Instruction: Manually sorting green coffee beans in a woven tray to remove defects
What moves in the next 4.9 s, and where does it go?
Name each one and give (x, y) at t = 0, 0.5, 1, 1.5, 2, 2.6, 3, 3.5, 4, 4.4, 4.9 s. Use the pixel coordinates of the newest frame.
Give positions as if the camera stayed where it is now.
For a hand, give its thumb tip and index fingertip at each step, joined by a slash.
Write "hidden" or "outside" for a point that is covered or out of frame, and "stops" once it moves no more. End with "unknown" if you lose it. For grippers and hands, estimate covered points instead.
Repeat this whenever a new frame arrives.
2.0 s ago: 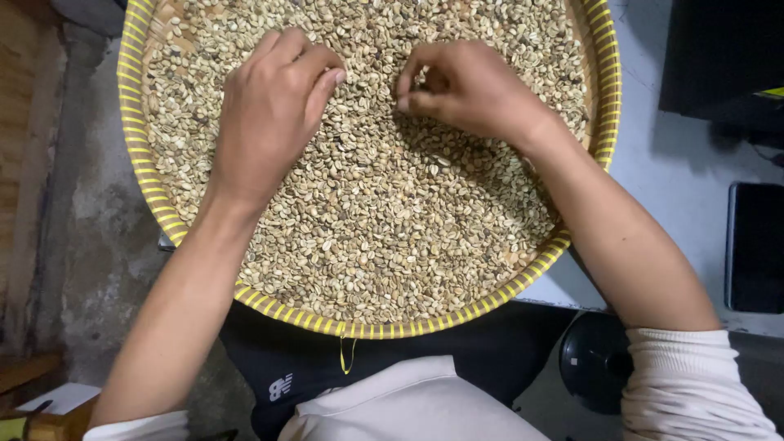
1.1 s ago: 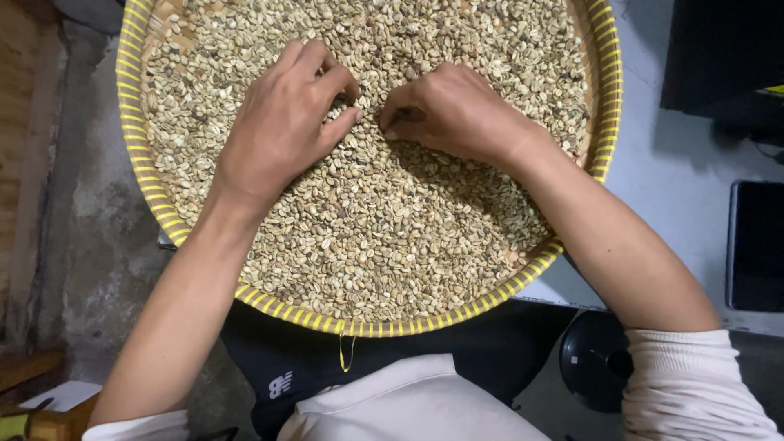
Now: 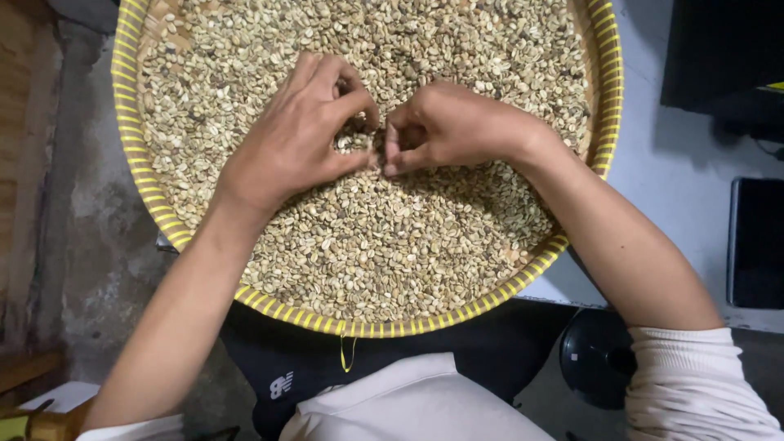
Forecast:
left hand: (381, 167)/(366, 126) (374, 185)/(379, 157) (346, 111)/(344, 96) (354, 107)/(346, 89) (370, 129)/(363, 114) (367, 136)/(363, 118) (364, 129)/(360, 118) (364, 130)/(359, 127) (374, 148)/(363, 124) (370, 138)/(359, 131) (369, 123)/(364, 117)
right hand: (394, 178)/(401, 176) (410, 113)/(398, 110) (394, 136)/(376, 137) (430, 68)/(406, 63) (411, 118)/(394, 122) (408, 130)/(380, 126) (405, 129)/(396, 138) (400, 132)/(376, 128) (408, 119)/(391, 121) stops

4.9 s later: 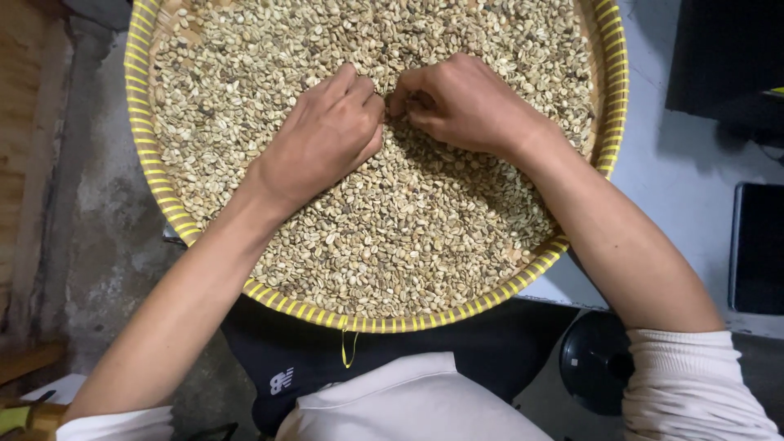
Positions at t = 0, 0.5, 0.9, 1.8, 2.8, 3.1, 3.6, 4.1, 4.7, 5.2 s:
left hand: (375, 119)/(370, 113) (389, 114)/(385, 104) (372, 89)/(365, 77) (278, 44)/(302, 29) (393, 184)/(374, 104) (347, 97)/(379, 100) (357, 69)/(348, 42) (357, 104)/(345, 90) (346, 124)/(354, 124) (359, 137)/(368, 97)
right hand: (416, 115)/(399, 114) (391, 113)/(398, 112) (391, 98)/(396, 105) (419, 44)/(425, 55) (411, 42)/(420, 49) (410, 45)/(419, 50) (391, 132)/(394, 111) (385, 133)/(393, 130) (401, 84)/(396, 82) (421, 60)/(420, 52)

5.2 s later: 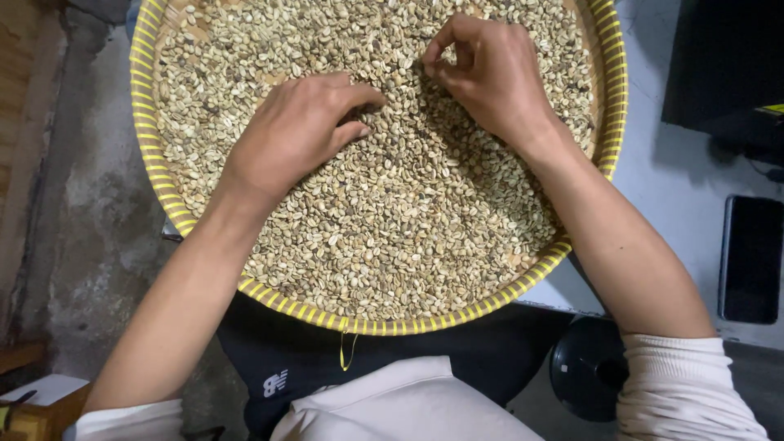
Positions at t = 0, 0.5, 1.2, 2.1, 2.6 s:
left hand: (369, 141)/(379, 102) (382, 138)/(368, 134) (348, 97)/(356, 102) (352, 108)/(351, 94) (355, 104)/(356, 106)
right hand: (431, 67)/(431, 60) (423, 75)/(432, 66) (431, 93)/(403, 81) (424, 95)/(401, 90) (430, 58)/(425, 60)

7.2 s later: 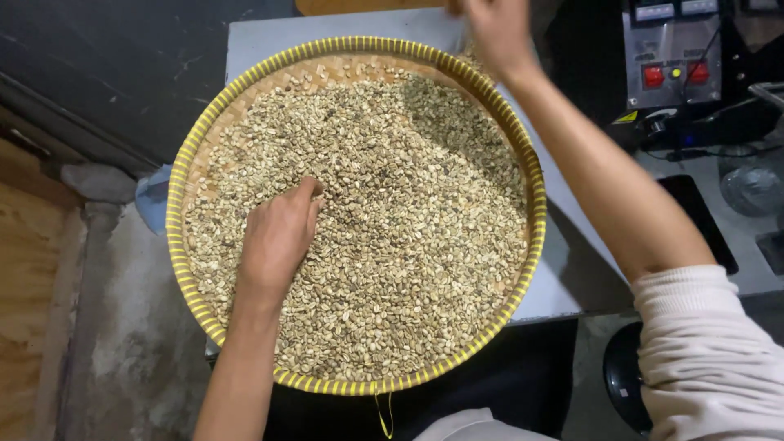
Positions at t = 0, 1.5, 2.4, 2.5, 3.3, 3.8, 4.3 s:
left hand: (319, 205)/(320, 199) (363, 252)/(328, 209) (330, 182)/(308, 158) (338, 182)/(311, 151) (362, 217)/(378, 183) (325, 181)/(325, 168) (263, 173)/(239, 159)
right hand: (442, 5)/(433, 10) (358, 260)/(344, 208) (381, 191)/(364, 168) (382, 190)/(366, 156) (422, 221)/(378, 178) (396, 178)/(378, 175) (417, 149)/(412, 135)

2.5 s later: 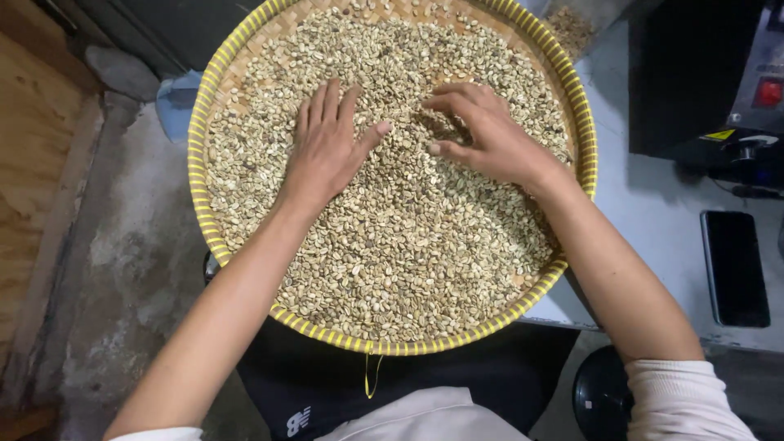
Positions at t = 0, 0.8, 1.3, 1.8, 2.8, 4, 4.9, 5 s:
left hand: (385, 126)/(360, 86) (398, 173)/(426, 139) (368, 124)/(371, 109) (302, 99)/(279, 77) (397, 312)/(391, 159) (370, 163)/(382, 136) (375, 167)/(384, 138) (381, 169)/(382, 140)
right hand: (430, 148)/(421, 106) (459, 193)/(424, 135) (445, 139)/(428, 130) (475, 113)/(473, 96) (455, 284)/(431, 149) (408, 210)/(380, 155) (459, 211)/(442, 172) (462, 253)/(446, 167)

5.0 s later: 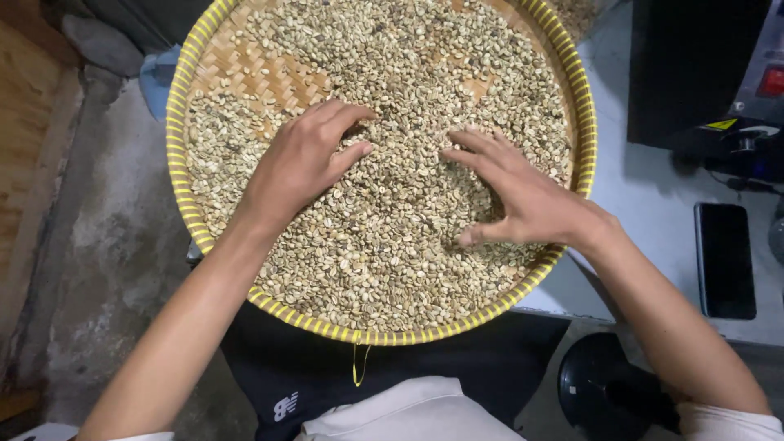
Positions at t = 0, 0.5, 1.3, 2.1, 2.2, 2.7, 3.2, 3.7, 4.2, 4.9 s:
left hand: (368, 151)/(370, 121) (392, 257)/(389, 126) (362, 144)/(354, 126) (369, 153)/(355, 146) (369, 155)/(355, 147) (367, 155)/(356, 148) (371, 151)/(376, 150) (377, 168)/(375, 156) (382, 166)/(383, 156) (383, 167)/(383, 162)
right hand: (452, 241)/(437, 151) (464, 167)/(392, 107) (431, 158)/(426, 157) (416, 206)/(418, 190) (419, 209)/(419, 191) (417, 200)/(420, 188) (460, 114)/(438, 117) (448, 122)/(424, 124) (421, 169)/(408, 168) (426, 165)/(418, 173)

